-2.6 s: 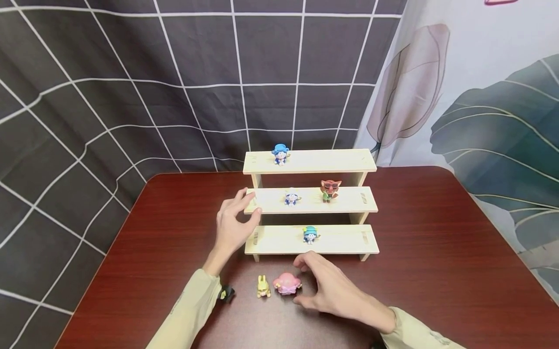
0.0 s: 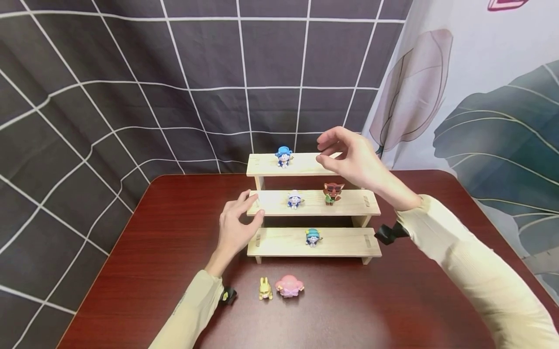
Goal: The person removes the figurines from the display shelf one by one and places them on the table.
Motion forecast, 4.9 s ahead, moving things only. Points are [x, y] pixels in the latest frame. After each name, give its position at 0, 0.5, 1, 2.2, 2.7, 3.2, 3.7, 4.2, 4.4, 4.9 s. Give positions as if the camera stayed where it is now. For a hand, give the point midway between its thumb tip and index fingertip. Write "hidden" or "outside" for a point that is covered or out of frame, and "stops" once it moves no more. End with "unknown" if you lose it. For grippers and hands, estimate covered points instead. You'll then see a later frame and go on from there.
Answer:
right hand: [323, 151] [313, 152] [304, 153] [293, 153] [289, 155] [287, 155] [287, 155] [288, 156] [289, 158] [291, 165]

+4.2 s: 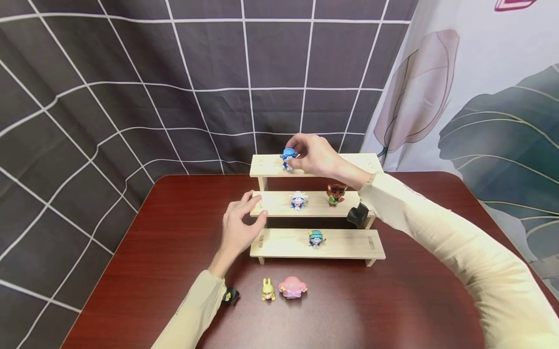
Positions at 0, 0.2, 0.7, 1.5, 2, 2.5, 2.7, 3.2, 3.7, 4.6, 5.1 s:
blue-hatted figurine: [289, 158] [289, 160] [291, 165] [302, 175] [309, 186] [314, 201] [314, 206] [316, 215] [320, 222] [328, 235] [328, 247]
right hand: [292, 157] [292, 158] [295, 166] [306, 175] [313, 188] [317, 203] [317, 208] [320, 218] [323, 226] [329, 240] [331, 250]

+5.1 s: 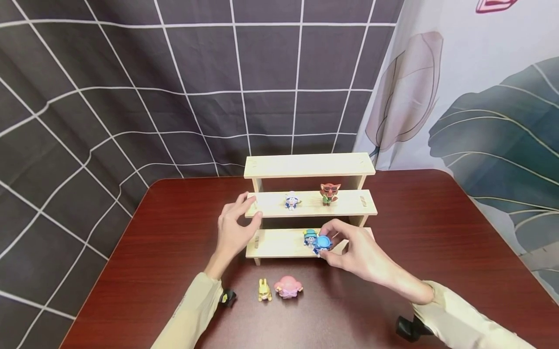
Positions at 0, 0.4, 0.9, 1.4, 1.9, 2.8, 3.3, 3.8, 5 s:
blue-hatted figurine: [322, 245] [324, 251] [323, 261] [322, 269] [320, 276] [316, 285] stops
right hand: [326, 248] [327, 255] [325, 265] [324, 273] [322, 280] [319, 290] stops

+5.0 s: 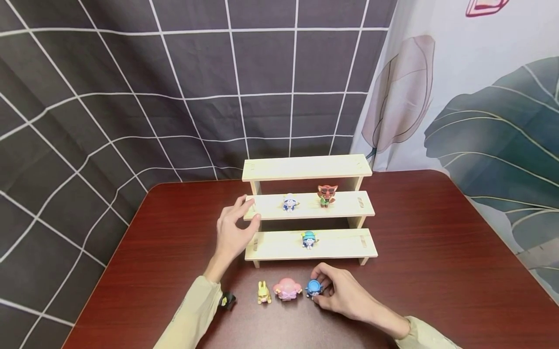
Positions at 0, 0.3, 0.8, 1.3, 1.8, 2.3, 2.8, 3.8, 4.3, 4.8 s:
right hand: [317, 293] [318, 293] [327, 291] [339, 268] [346, 230] [346, 212] [343, 202] [332, 196] stops

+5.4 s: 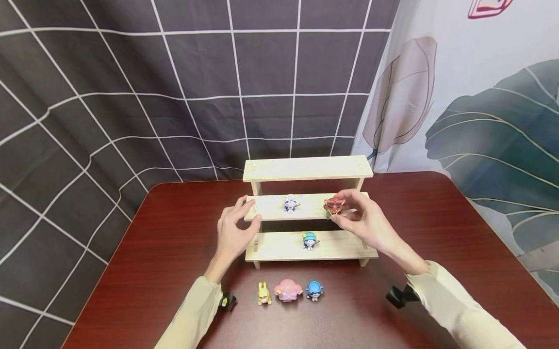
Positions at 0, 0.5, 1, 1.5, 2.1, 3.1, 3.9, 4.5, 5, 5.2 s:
fox figurine with sunglasses: [334, 207] [337, 218] [337, 227] [337, 241] [338, 257] [338, 278] [336, 288] stops
right hand: [338, 210] [341, 221] [340, 231] [339, 245] [340, 261] [341, 284] [339, 293] stops

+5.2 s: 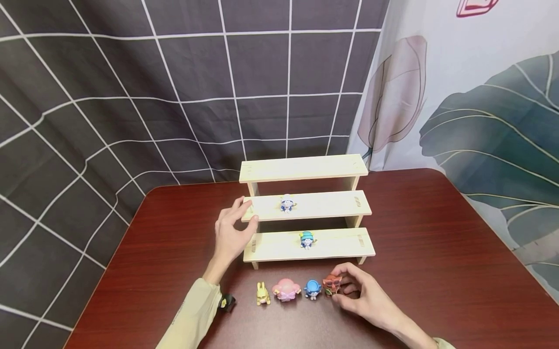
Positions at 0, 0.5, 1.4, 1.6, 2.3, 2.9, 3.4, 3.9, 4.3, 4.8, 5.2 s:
right hand: [336, 290] [335, 290] [335, 291] [335, 290] [335, 290] [355, 276] [345, 252] [328, 224] [317, 210] [305, 202] [298, 201]

